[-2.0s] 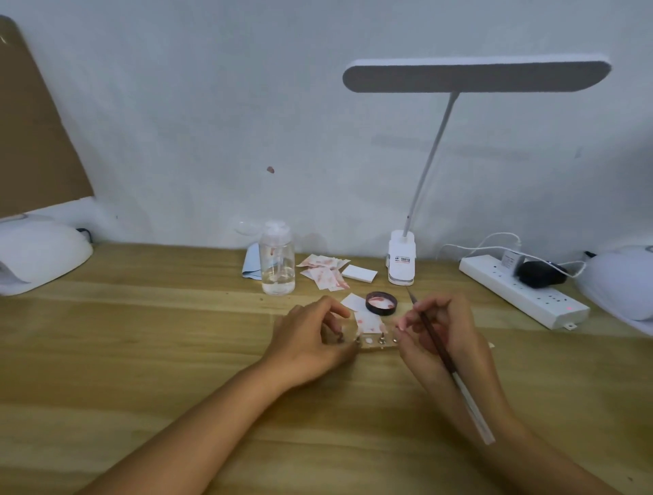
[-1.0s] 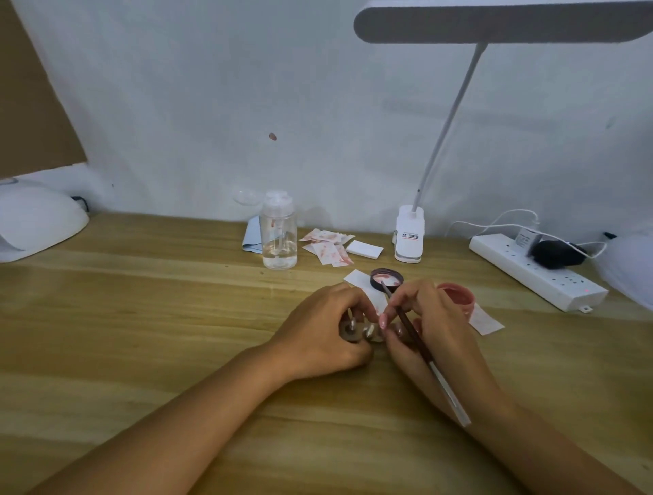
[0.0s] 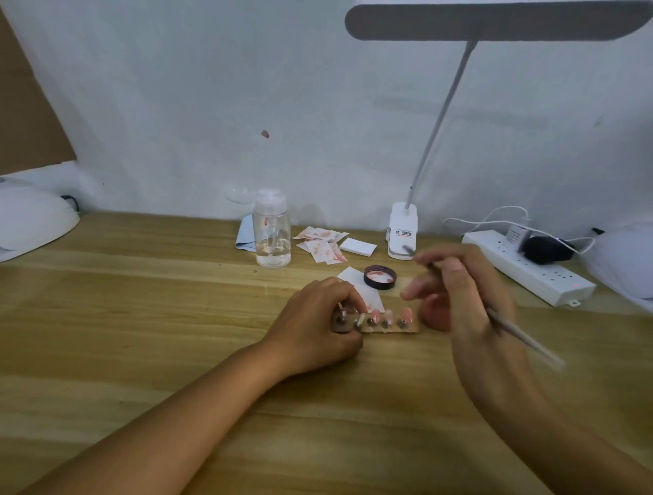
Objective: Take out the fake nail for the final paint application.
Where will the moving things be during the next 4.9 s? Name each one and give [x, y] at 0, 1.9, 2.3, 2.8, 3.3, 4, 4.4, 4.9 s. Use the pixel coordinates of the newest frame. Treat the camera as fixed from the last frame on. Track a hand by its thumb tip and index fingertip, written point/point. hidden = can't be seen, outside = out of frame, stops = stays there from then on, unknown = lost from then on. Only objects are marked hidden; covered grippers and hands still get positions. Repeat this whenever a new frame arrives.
nail art brush: [484, 309] hidden [462, 349] [460, 348] [466, 351] [493, 343] [531, 323] [529, 320]
wooden nail stand base: [373, 327] hidden [371, 324] [370, 322] [371, 323] [352, 311] stops
fake nail on metal peg: [360, 322] [360, 322] [360, 322] [360, 322] [360, 322] [342, 297] [344, 296] [348, 295]

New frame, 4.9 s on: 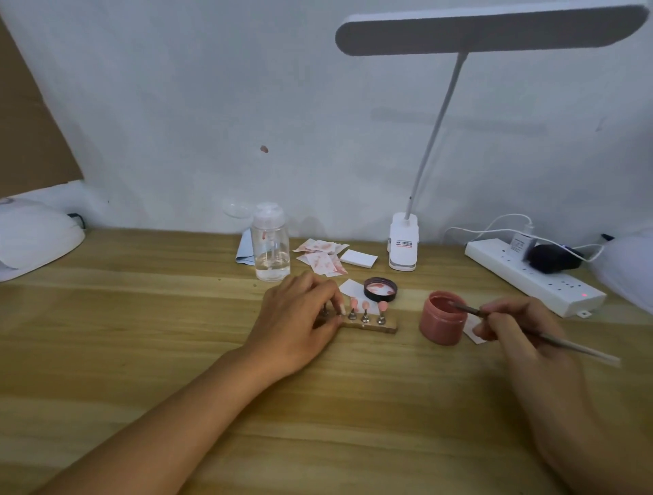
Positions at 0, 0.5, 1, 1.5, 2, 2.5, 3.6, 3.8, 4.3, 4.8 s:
nail art brush: [534, 334] [515, 335] [519, 336] [495, 361] [497, 365] [491, 372] [509, 364] [498, 368] [488, 363] [505, 363]
fake nail on metal peg: [341, 310] [389, 345] stops
left hand: [345, 318]/[345, 310] [390, 354]/[389, 347] [392, 364]/[397, 361] [391, 357]/[394, 356] stops
right hand: [493, 315]/[480, 309] [477, 321]/[471, 319] [476, 317]/[465, 307] [434, 345]/[441, 352] [430, 353]/[439, 360] [426, 359]/[434, 357] [445, 346]/[454, 356] [434, 352]/[443, 359] [432, 352]/[437, 354] [441, 348]/[449, 357]

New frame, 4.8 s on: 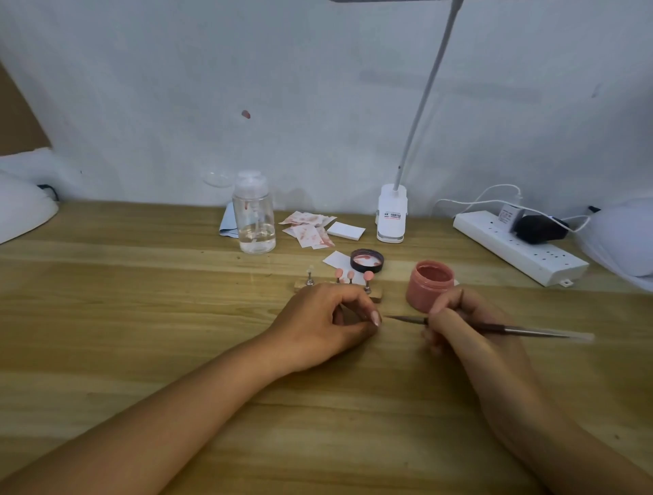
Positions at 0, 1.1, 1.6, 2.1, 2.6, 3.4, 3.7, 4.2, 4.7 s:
nail art brush: [489, 328] [510, 310] [510, 309] [469, 331] [484, 328] [478, 316] [488, 317] [482, 319] [477, 320]
right hand: [425, 315]/[434, 324] [470, 293]/[459, 287] [477, 282]/[461, 273] [410, 319]/[416, 322] [423, 315]/[432, 326] [422, 317]/[429, 323] [430, 316]/[438, 323] [425, 316]/[434, 323] [420, 319]/[427, 323]

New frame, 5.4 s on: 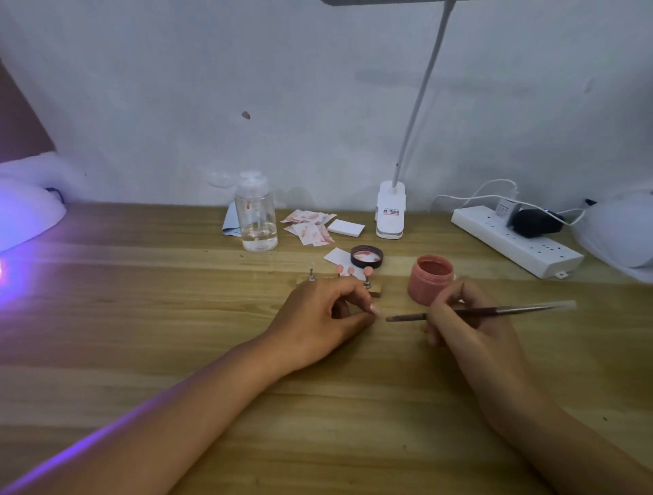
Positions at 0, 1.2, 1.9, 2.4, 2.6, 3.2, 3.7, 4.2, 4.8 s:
nail art brush: [481, 311] [484, 311] [483, 309] [488, 309] [488, 299] [497, 301] [496, 309] [496, 306] [463, 325]
wooden nail stand base: [340, 288] [340, 288] [340, 288] [339, 287] [325, 277] stops
fake nail on metal peg: [340, 272] [340, 272] [340, 272] [340, 272] [325, 264] stops
fake nail on metal peg: [373, 309] [326, 275] [324, 271] [324, 273] [312, 265] stops
fake nail on metal peg: [312, 274] hidden hidden hidden [298, 265] [311, 266] [380, 303] [371, 308] [372, 307]
left hand: [373, 317]/[375, 314] [327, 280]/[330, 275] [326, 278]/[324, 266] [321, 282]/[314, 275] [310, 273]/[300, 268] [321, 268]/[314, 269] [382, 311]/[384, 306] [370, 314]/[373, 313] [371, 315]/[373, 313]
right hand: [425, 305]/[433, 315] [428, 301]/[432, 307] [429, 302]/[434, 306] [428, 293]/[434, 294] [441, 280]/[444, 262] [460, 288]/[464, 282] [454, 295]/[460, 290] [460, 285]/[460, 281] [412, 315]/[415, 311]

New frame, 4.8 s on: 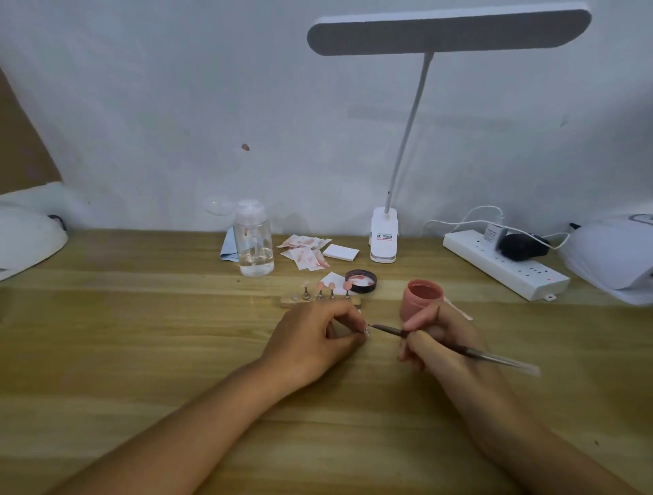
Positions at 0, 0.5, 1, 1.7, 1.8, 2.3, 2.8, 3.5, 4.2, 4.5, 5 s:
nail art brush: [455, 348] [455, 351] [492, 328] [484, 329] [489, 330] [456, 349] [451, 354] [459, 353] [485, 331] [489, 332] [455, 353]
right hand: [406, 338]/[409, 334] [405, 338]/[407, 332] [457, 304]/[456, 303] [447, 310]/[448, 304] [452, 308]/[450, 303] [407, 322]/[407, 321] [398, 338]/[405, 338] [407, 331]/[413, 331] [444, 312]/[444, 309] [454, 305]/[450, 303] [400, 329]/[406, 336]

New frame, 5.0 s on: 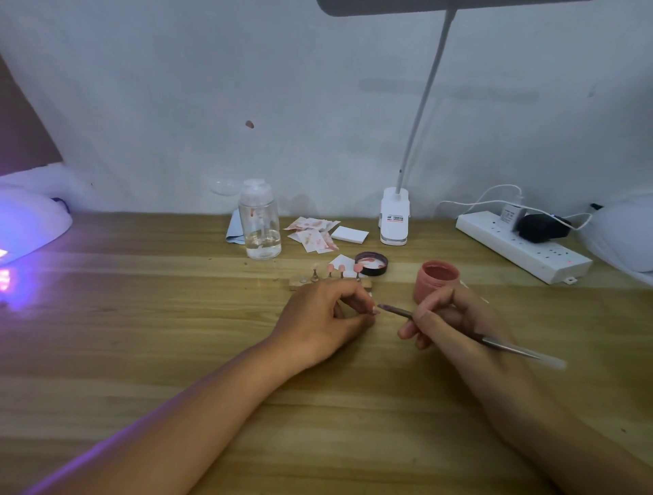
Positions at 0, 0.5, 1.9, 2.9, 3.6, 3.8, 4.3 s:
nail art brush: [471, 336] [467, 337] [474, 328] [469, 339] [469, 335] [485, 333] [473, 338]
right hand: [413, 312]/[419, 319] [410, 314]/[417, 319] [424, 299]/[425, 306] [413, 322]/[421, 321] [415, 317]/[422, 314] [421, 303]/[430, 298] [412, 320]/[423, 327]

